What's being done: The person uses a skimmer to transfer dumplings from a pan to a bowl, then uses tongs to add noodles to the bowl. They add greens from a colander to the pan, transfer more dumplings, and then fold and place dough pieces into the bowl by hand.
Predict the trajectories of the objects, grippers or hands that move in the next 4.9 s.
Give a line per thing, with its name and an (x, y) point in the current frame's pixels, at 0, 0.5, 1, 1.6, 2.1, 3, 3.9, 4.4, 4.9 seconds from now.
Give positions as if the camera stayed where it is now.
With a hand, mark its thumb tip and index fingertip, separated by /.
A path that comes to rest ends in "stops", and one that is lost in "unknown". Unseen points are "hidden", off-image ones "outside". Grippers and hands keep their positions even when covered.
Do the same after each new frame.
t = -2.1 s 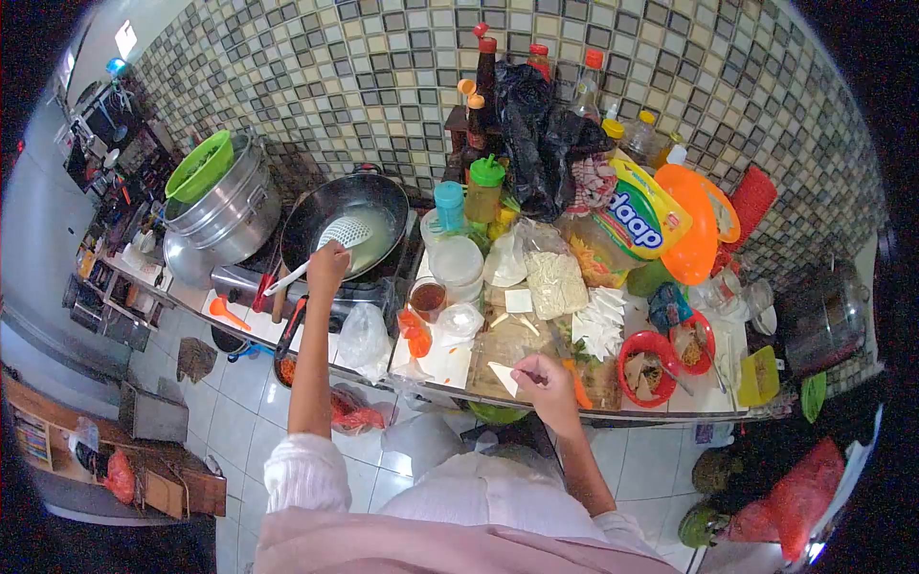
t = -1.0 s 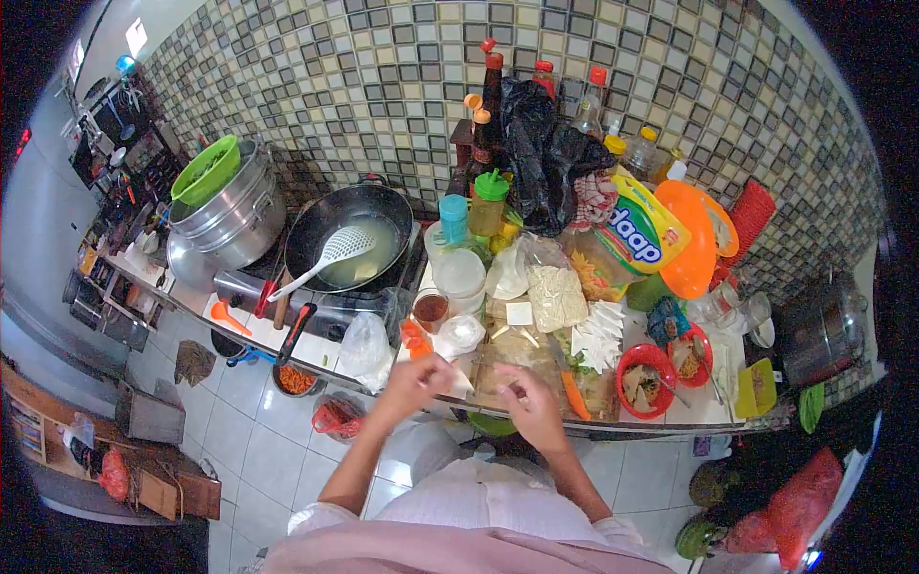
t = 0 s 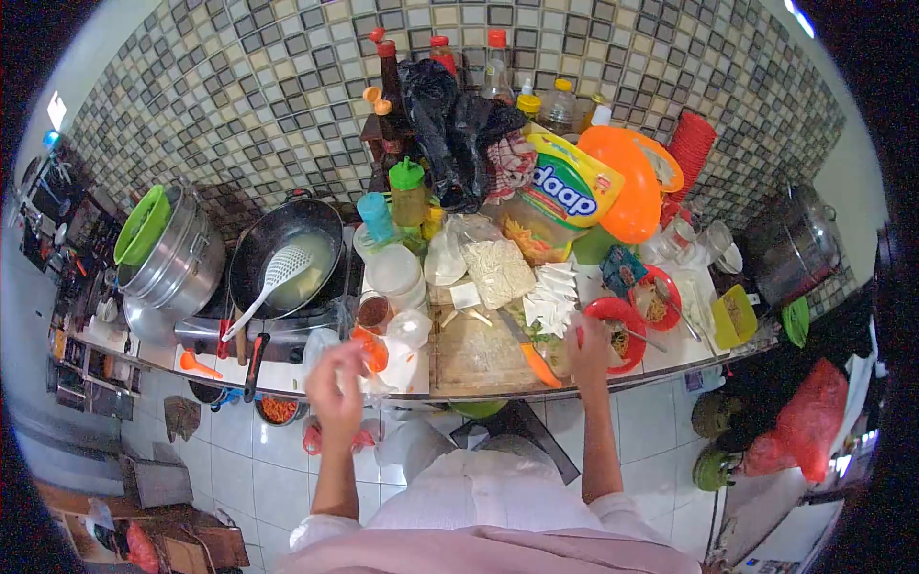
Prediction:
white folded dumpling: hidden (570, 278) (559, 284) (461, 349) (288, 272) hidden hidden hidden hidden
white folded dumpling: hidden hidden hidden hidden hidden (568, 267) (509, 332) (307, 283) (309, 280)
left hand: (345, 354)/(355, 344) (417, 393)/(427, 388) (443, 376)/(450, 368) (440, 348)/(441, 345) (293, 270)/(288, 267) (446, 385)/(451, 378) (505, 344)/(505, 331) (303, 286)/(302, 284) (277, 260)/(270, 249)
right hand: (570, 331)/(573, 320) (565, 279)/(572, 279) (566, 288)/(570, 277) (513, 355)/(510, 330) (543, 353)/(543, 338) (562, 264)/(570, 266) (520, 331)/(518, 310) (595, 330)/(590, 325) (592, 333)/(588, 328)

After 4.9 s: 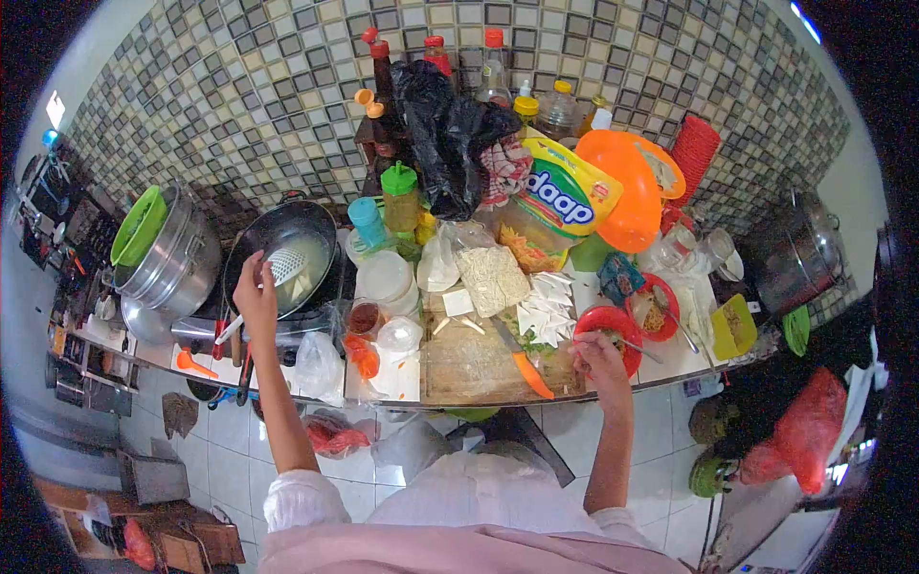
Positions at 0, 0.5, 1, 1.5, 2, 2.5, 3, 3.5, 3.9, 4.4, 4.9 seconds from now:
white plastic skimmer: (279, 273) (279, 273) (279, 273) (279, 273) (279, 273) (279, 273) (279, 273) (279, 273) (279, 273) (279, 273) (253, 285)
white folded dumpling: hidden (558, 294) (495, 342) (333, 310) hidden hidden hidden hidden hidden hidden hidden
white folded dumpling: hidden hidden hidden hidden hidden (569, 270) (489, 374) (274, 286) (289, 301) hidden hidden
left hand: (266, 267)/(260, 255) (325, 353)/(325, 333) (422, 374)/(420, 354) (328, 320)/(329, 322) (263, 280)/(255, 273) (466, 389)/(469, 376) (479, 370)/(478, 359) (284, 287)/(277, 277) (368, 354)/(376, 350) (459, 432)/(439, 444) (225, 327)/(212, 318)
right hand: (585, 346)/(581, 340) (557, 296)/(569, 295) (508, 344)/(514, 333) (554, 324)/(556, 317) (574, 279)/(579, 282) (563, 279)/(572, 281) (506, 371)/(510, 363) (512, 373)/(513, 359) (540, 372)/(542, 364) (560, 371)/(562, 372) (545, 374)/(547, 372)

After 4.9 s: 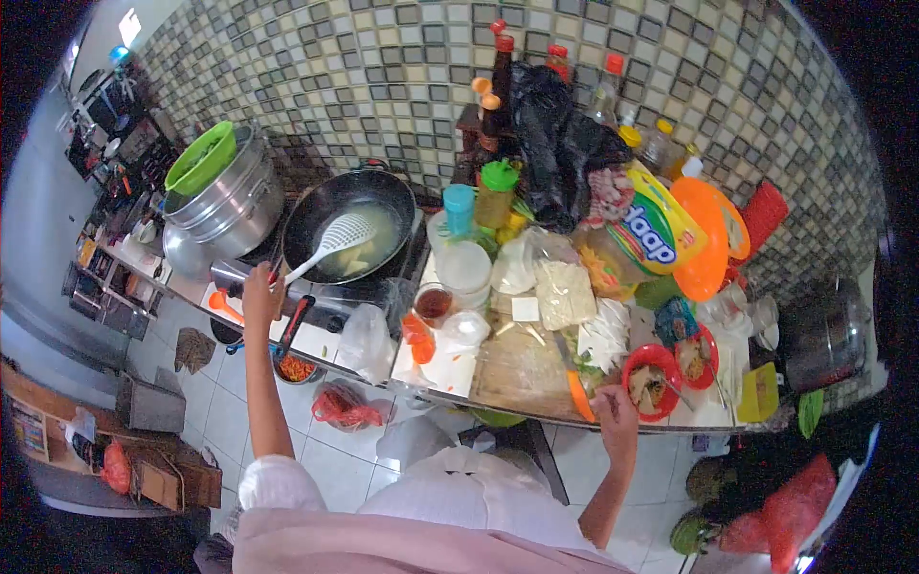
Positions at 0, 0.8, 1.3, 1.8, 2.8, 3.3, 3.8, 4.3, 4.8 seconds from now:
white plastic skimmer: (329, 244) (289, 221) (336, 208) (340, 246) (352, 213) (334, 219) (337, 239) (345, 253) (345, 253)
left hand: (282, 280)/(271, 267) (285, 293)/(290, 295) (247, 343)/(256, 341) (250, 443)/(254, 447) (259, 469)/(267, 468) (259, 467)/(273, 464) (276, 430)/(286, 428) (341, 438)/(357, 428) (404, 441)/(415, 432)
right hand: (599, 397)/(601, 395) (290, 309)/(293, 302) (361, 246)/(370, 249) (369, 241)/(381, 250) (360, 227)/(369, 225) (354, 236)/(354, 232) (349, 275)/(354, 264) (374, 333)/(380, 324) (623, 438)/(620, 439)

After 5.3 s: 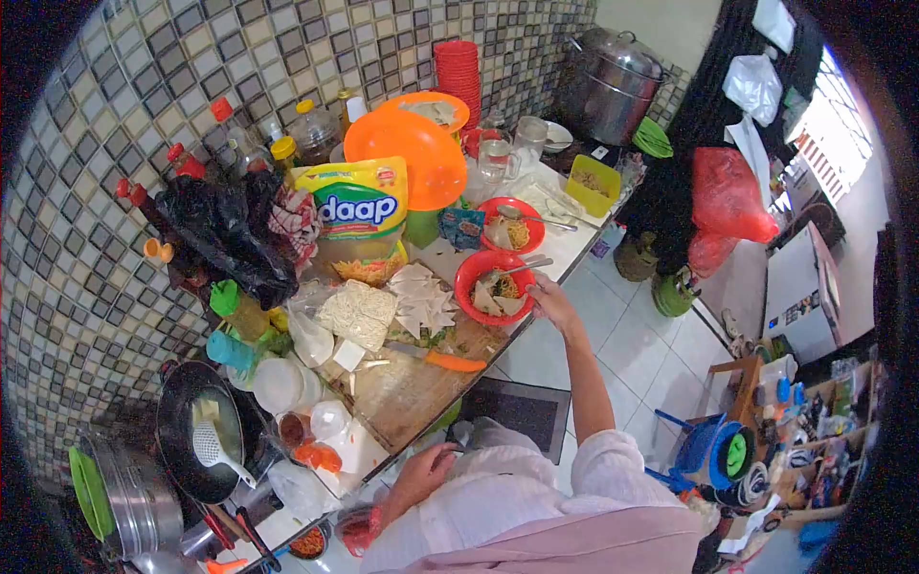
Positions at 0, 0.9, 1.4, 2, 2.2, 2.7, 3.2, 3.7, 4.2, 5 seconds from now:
red bowl of noodles with greens: (495, 287) (428, 355) (397, 389) stops
metal spoon: (524, 265) (524, 265) (524, 265) (424, 364) (428, 359) (429, 365) (422, 373) (425, 375) (422, 396) (422, 386)
left hand: (452, 461)/(450, 448) (426, 405)/(412, 389) (379, 429)/(367, 419) (395, 452)/(387, 438) (392, 459)/(389, 443) (394, 457)/(397, 444) (393, 462)/(403, 457) (383, 464)/(390, 458) (380, 461)/(388, 455) (374, 454)/(381, 448)
right hand: (529, 285)/(522, 275) (471, 349)/(465, 338) (443, 385)/(438, 377) (431, 365)/(430, 365) (436, 350)/(433, 357) (441, 351)/(431, 360) (429, 352)/(424, 360) (444, 361)/(438, 357) (444, 395)/(433, 394) (446, 370)/(438, 370)

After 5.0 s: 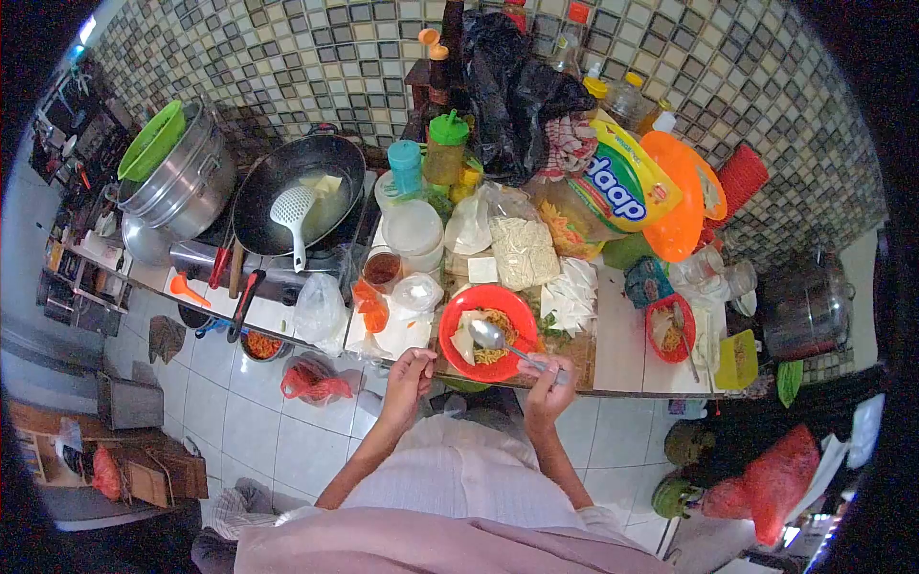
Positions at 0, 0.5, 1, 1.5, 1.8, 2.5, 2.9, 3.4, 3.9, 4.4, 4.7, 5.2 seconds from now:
red bowl of noodles and dumplings: (669, 329) (669, 329) (669, 329) (669, 329) (671, 326) (677, 332) (664, 339) (659, 350) stops
metal spoon: (513, 352) (546, 325) (537, 330) stops
metal spoon: (686, 349) (686, 349) (686, 349) (686, 349) (686, 349) (685, 339) (680, 344) (701, 359) (669, 377) (653, 365) (652, 369) (664, 347)
left hand: (425, 355)/(434, 357) (430, 351)/(436, 348) (461, 355)/(458, 337) (460, 396)/(468, 401) (553, 423)/(556, 434) (661, 357)/(648, 339) (654, 363)/(638, 343) (647, 375)/(628, 356) stops
right hand: (549, 363)/(543, 356) (585, 345)/(584, 337) (562, 351)/(558, 343) (666, 373)/(668, 368) (676, 356)/(675, 352) (688, 371)/(693, 361) (695, 353)/(700, 351) (726, 380)/(729, 375) (697, 399)/(702, 391) (701, 381)/(696, 373) (710, 381)/(700, 375) (721, 363)/(714, 358)

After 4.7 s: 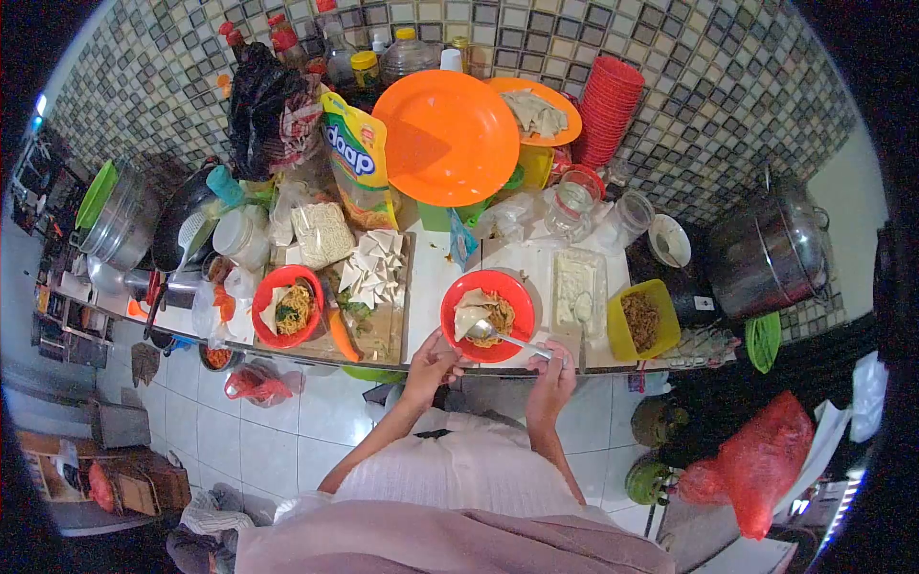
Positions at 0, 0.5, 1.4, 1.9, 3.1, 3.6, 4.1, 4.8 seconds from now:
red bowl of noodles and dumplings: (487, 316) (488, 316) (455, 315) (383, 307) (309, 297) (474, 313) (468, 307) (468, 307)
metal spoon: (510, 340) (514, 313) (541, 304) (517, 335) stops
left hand: (457, 351)/(443, 327) (456, 348)/(443, 328) (430, 351)/(418, 314) (348, 346)/(336, 302) (284, 346)/(280, 308) (232, 370)/(231, 383) (198, 388)/(201, 403) (170, 428)/(173, 425)
right hand: (560, 351)/(547, 343) (544, 323)/(534, 317) (605, 323)/(592, 316) (484, 348)/(475, 334) (351, 319)/(357, 305) (488, 352)/(495, 347) (493, 387)/(488, 384) (310, 440)/(308, 443)

